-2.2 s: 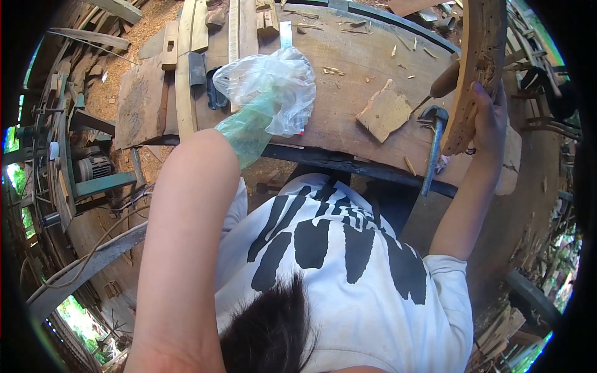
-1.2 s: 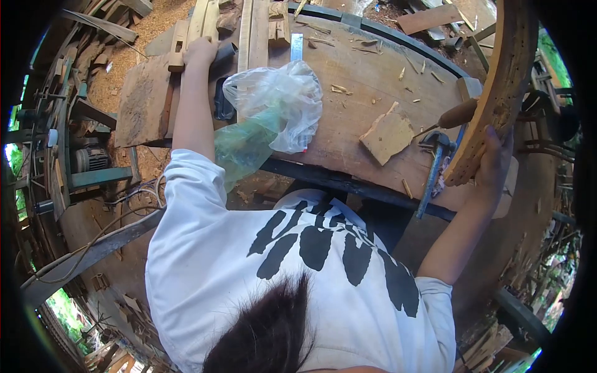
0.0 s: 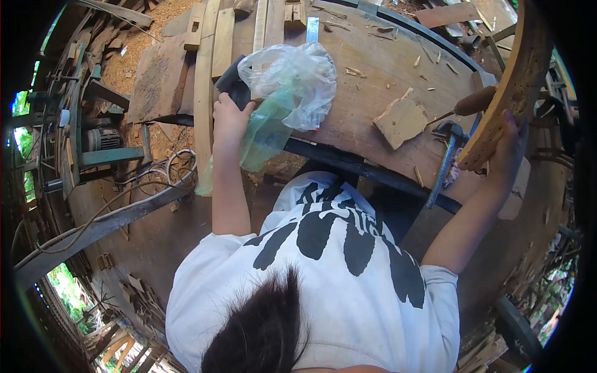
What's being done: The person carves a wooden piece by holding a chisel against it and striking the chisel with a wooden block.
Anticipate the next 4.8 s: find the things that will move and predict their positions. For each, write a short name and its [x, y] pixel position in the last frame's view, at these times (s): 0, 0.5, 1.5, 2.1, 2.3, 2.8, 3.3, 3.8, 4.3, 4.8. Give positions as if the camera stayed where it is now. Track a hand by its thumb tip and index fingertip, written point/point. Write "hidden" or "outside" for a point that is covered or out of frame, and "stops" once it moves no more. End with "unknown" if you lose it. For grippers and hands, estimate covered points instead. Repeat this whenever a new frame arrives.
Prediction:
long curved worm-eaten wooden block: [521, 79] [521, 82] [526, 81] [525, 75] [525, 82] [507, 101] [505, 107] hidden [568, 144] [515, 123]
wooden-handled chisel: [465, 106] [465, 106] [465, 106] [465, 106] [465, 106] [465, 106] [457, 90] [455, 83] stops
black phone-like case: [239, 95] [294, 83] [344, 72] stops
pair of curved wooden strips: [269, 28] [269, 28] [268, 24] [223, 17] [210, 38] [215, 47] stops
left hand: [252, 104]/[224, 96] [309, 97]/[271, 81] [282, 37]/[252, 32] [241, 33]/[208, 20] [217, 59]/[191, 45] [389, 86]/[374, 43] [487, 105]/[484, 90] [472, 92]/[467, 83] [471, 89]/[465, 80] [473, 86]/[467, 79]
right hand: [507, 108]/[507, 96] [507, 111]/[507, 97] [508, 117]/[509, 102] [505, 113]/[508, 97] [507, 117]/[510, 101] [501, 110]/[504, 94] [501, 116]/[505, 86] [559, 138]/[563, 102] [529, 142]/[539, 120] [506, 130]/[518, 108]

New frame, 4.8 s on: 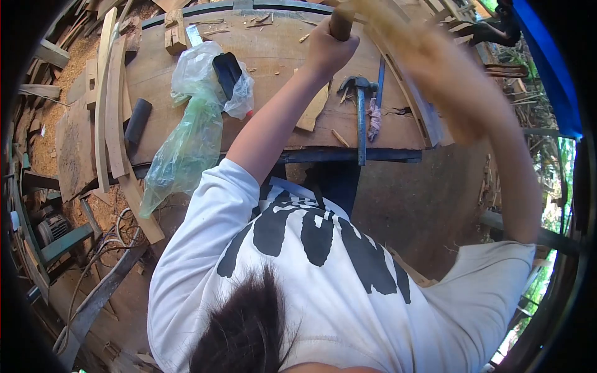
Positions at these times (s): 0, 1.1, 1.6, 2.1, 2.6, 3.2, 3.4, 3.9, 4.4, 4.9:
long curved worm-eaten wooden block: [406, 42] [402, 42] [458, 24] [469, 11] [487, 27] [433, 50] [425, 44] [434, 62] [495, 127] [464, 164]
wooden-handled chisel: [337, 42] [337, 41] [338, 41] [337, 40] [340, 41] [339, 45] [338, 45] [326, 47] [344, 120] [344, 117]
left hand: [357, 33]/[349, 29] [353, 36]/[345, 31] [355, 38]/[347, 30] [354, 37]/[347, 30] [358, 40]/[348, 31] [354, 37]/[345, 35] [356, 37]/[347, 33] [337, 39]/[332, 25] [359, 134]/[366, 110] [368, 120]/[359, 109]
right hand: [396, 51]/[406, 28] [406, 48]/[414, 19] [430, 21]/[433, 1] [443, 14]/[446, 4] [414, 30]/[415, 1] [420, 5]/outside [412, 54]/[428, 33] [416, 64]/[426, 48] [475, 169]/[472, 159] [447, 206]/[440, 193]

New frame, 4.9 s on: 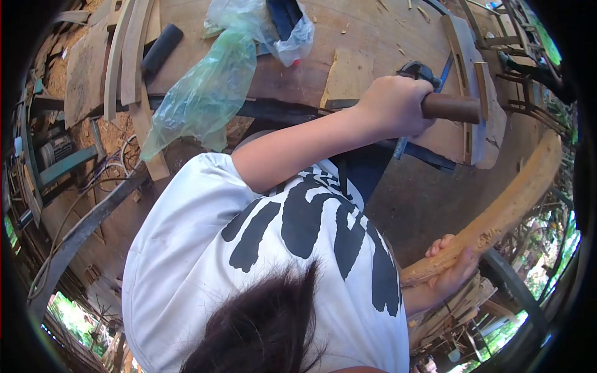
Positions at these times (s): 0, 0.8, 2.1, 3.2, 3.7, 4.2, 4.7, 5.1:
long curved worm-eaten wooden block: [504, 213] [480, 174] [524, 198] [479, 185] [493, 194] [471, 169] [419, 59] [384, 54]
wooden-handled chisel: [406, 105] [403, 99] [395, 97] [391, 95] [388, 95] [388, 96] [383, 133] [320, 113]
left hand: [431, 120]/[425, 104] [427, 113]/[421, 98] [423, 108]/[412, 94] [418, 108]/[414, 89] [421, 107]/[408, 92] [417, 114]/[407, 99] [392, 157]/[396, 141] [348, 101]/[343, 98]
right hand: [473, 247]/[469, 228] [472, 225]/[475, 214] [475, 236]/[485, 220] [420, 232]/[442, 209] [417, 225]/[424, 207] [412, 219]/[437, 194] [411, 89]/[382, 78] [368, 66]/[372, 63]

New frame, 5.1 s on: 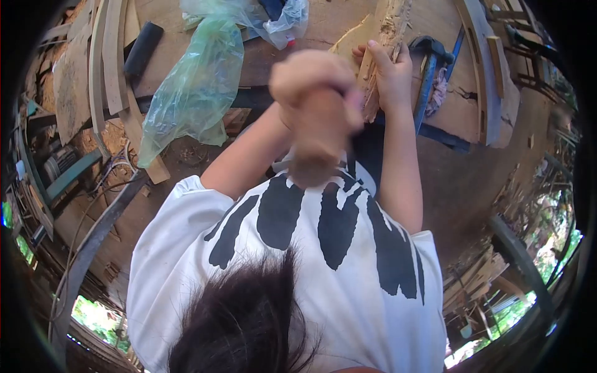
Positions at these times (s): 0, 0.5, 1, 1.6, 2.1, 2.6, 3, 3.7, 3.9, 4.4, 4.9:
long curved worm-eaten wooden block: [390, 28] [389, 38] [387, 35] [387, 39] [379, 54] [374, 67] [389, 42] [391, 23] [390, 24] [390, 19] [388, 14]
wooden-handled chisel: [319, 107] [295, 13] [316, 41] [315, 54] [292, 345] [322, 309] [329, 226] [392, 120] [396, 117] [412, 105] [408, 95]
left hand: [351, 91]/[345, 87] [337, 29]/[320, 19] [324, 55]/[321, 39] [341, 67]/[339, 48] [358, 366]/[365, 355] [352, 360]/[354, 337] [372, 224]/[356, 223] [394, 153]/[417, 140] [399, 151]/[422, 134] [418, 130]/[431, 107] [420, 122]/[429, 97]

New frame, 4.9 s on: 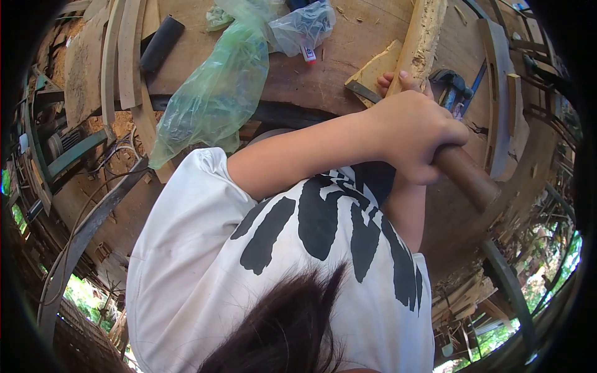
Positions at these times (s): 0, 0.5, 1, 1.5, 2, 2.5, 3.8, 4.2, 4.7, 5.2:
long curved worm-eaten wooden block: [420, 48] [447, 55] [530, 204] [527, 203] [511, 319] [509, 243] [461, 199] [460, 184] [474, 191] [473, 188]
wooden-handled chisel: [427, 140] [407, 120] [400, 117] [416, 129] [418, 135] [418, 154] [434, 138] [440, 128] [441, 120] [432, 101]
small flat wooden piece: [373, 73] [373, 73] [373, 73] [373, 73] [373, 73] [373, 73] [373, 73] [373, 73] [383, 61] [376, 49]
left hand: [433, 168]/[447, 146] [424, 147]/[435, 120] [423, 150]/[431, 124] [429, 162]/[435, 141] [435, 163]/[440, 146] [422, 180]/[429, 169] [439, 169]/[449, 152] [451, 157]/[457, 137] [462, 140]/[465, 127] [459, 117]/[456, 100]
right hand: [408, 79]/[409, 75] [423, 101]/[425, 87] [446, 270]/[480, 240] [429, 264]/[458, 246] [450, 288]/[484, 271] [455, 254]/[485, 240] [434, 214]/[440, 206] [429, 205]/[442, 196] [434, 210]/[451, 199] [437, 209]/[454, 196]

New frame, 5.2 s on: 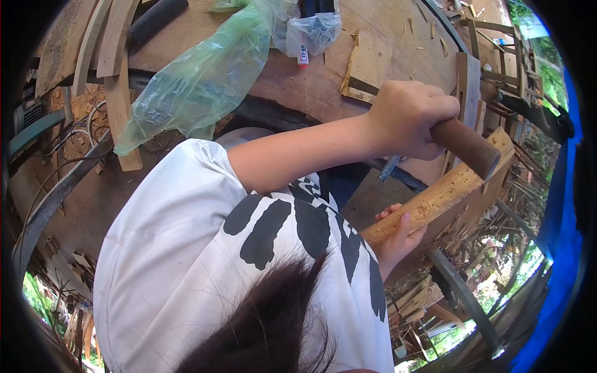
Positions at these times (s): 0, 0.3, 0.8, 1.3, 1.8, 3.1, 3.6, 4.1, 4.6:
long curved worm-eaten wooden block: [438, 196] [475, 220] [510, 282] [508, 176] [524, 194] [409, 61] [409, 63] [405, 67] [404, 68]
wooden-handled chisel: [420, 119] [421, 109] [424, 114] [424, 117] [423, 113] [291, 31] [318, 31] [332, 33] [301, 38]
left hand: [440, 135]/[442, 122] [442, 123]/[443, 108] [443, 129]/[446, 115] [443, 131]/[444, 118] [443, 129]/[443, 114] [318, 29]/[302, 13] [346, 27]/[327, 13] [361, 24]/[349, 10] [314, 24]/[304, 18]
right hand: [405, 213]/[420, 203] [433, 236]/[448, 219] [476, 274]/[493, 244] [457, 250]/[480, 232] [456, 239]/[482, 219] [399, 69]/[390, 60] stops

